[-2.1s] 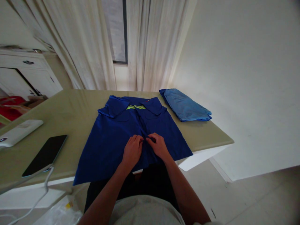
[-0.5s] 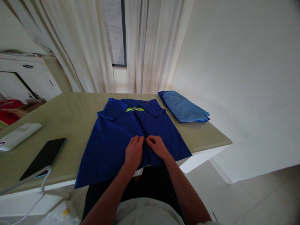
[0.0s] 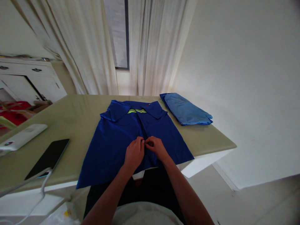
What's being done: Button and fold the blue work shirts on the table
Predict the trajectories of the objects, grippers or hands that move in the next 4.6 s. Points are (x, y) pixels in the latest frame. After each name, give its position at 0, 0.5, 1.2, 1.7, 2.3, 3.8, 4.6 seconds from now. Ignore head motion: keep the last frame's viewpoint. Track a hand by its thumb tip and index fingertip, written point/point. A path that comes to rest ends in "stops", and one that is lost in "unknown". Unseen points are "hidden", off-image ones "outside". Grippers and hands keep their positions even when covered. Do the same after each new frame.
dark blue work shirt with yellow stripes: (135, 138) (135, 139) (135, 139) (135, 138) (135, 139) (135, 140) (128, 150)
left hand: (142, 142)/(143, 141) (141, 143)/(142, 141) (140, 146)/(144, 140) (140, 146)/(145, 140) (141, 144)/(142, 144) (140, 146)/(141, 147) (132, 130)/(132, 124)
right hand: (145, 145)/(144, 145) (145, 145)/(144, 144) (146, 143)/(145, 143) (145, 145)/(143, 144) (144, 145)/(143, 146) (140, 175)/(142, 151) (151, 181)/(139, 168)

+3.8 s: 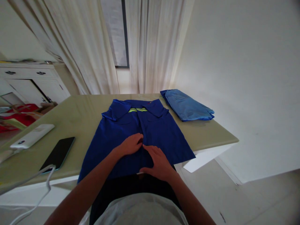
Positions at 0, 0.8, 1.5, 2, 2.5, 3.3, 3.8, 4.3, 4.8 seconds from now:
dark blue work shirt with yellow stripes: (136, 137) (130, 146) (131, 146) (134, 157) (130, 120) (133, 139) (131, 144) stops
left hand: (141, 142)/(142, 143) (133, 127)/(133, 122) (97, 188)/(90, 179) (85, 195)/(86, 190) (78, 115)/(82, 110) (88, 144)/(84, 142) (104, 126)/(102, 126) unknown
right hand: (142, 169)/(143, 146) (152, 174)/(141, 163) (196, 165)/(183, 151) (199, 168)/(187, 156) (176, 97)/(177, 102) (178, 135)/(178, 131) (170, 120)/(171, 122) (172, 112)/(173, 113) (158, 121)/(156, 115)

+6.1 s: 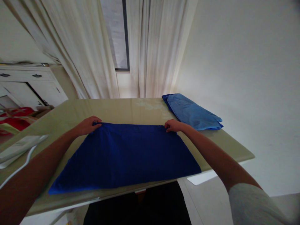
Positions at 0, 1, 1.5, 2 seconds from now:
dark blue work shirt with yellow stripes: (129, 156) (131, 160) (175, 162) (190, 107)
left hand: (103, 125)/(101, 125) (108, 129)/(104, 130) (142, 127)/(139, 130) (179, 137)/(177, 141)
right hand: (168, 132)/(166, 130) (166, 135)/(167, 133) (221, 130)/(223, 130) (155, 110)/(155, 105)

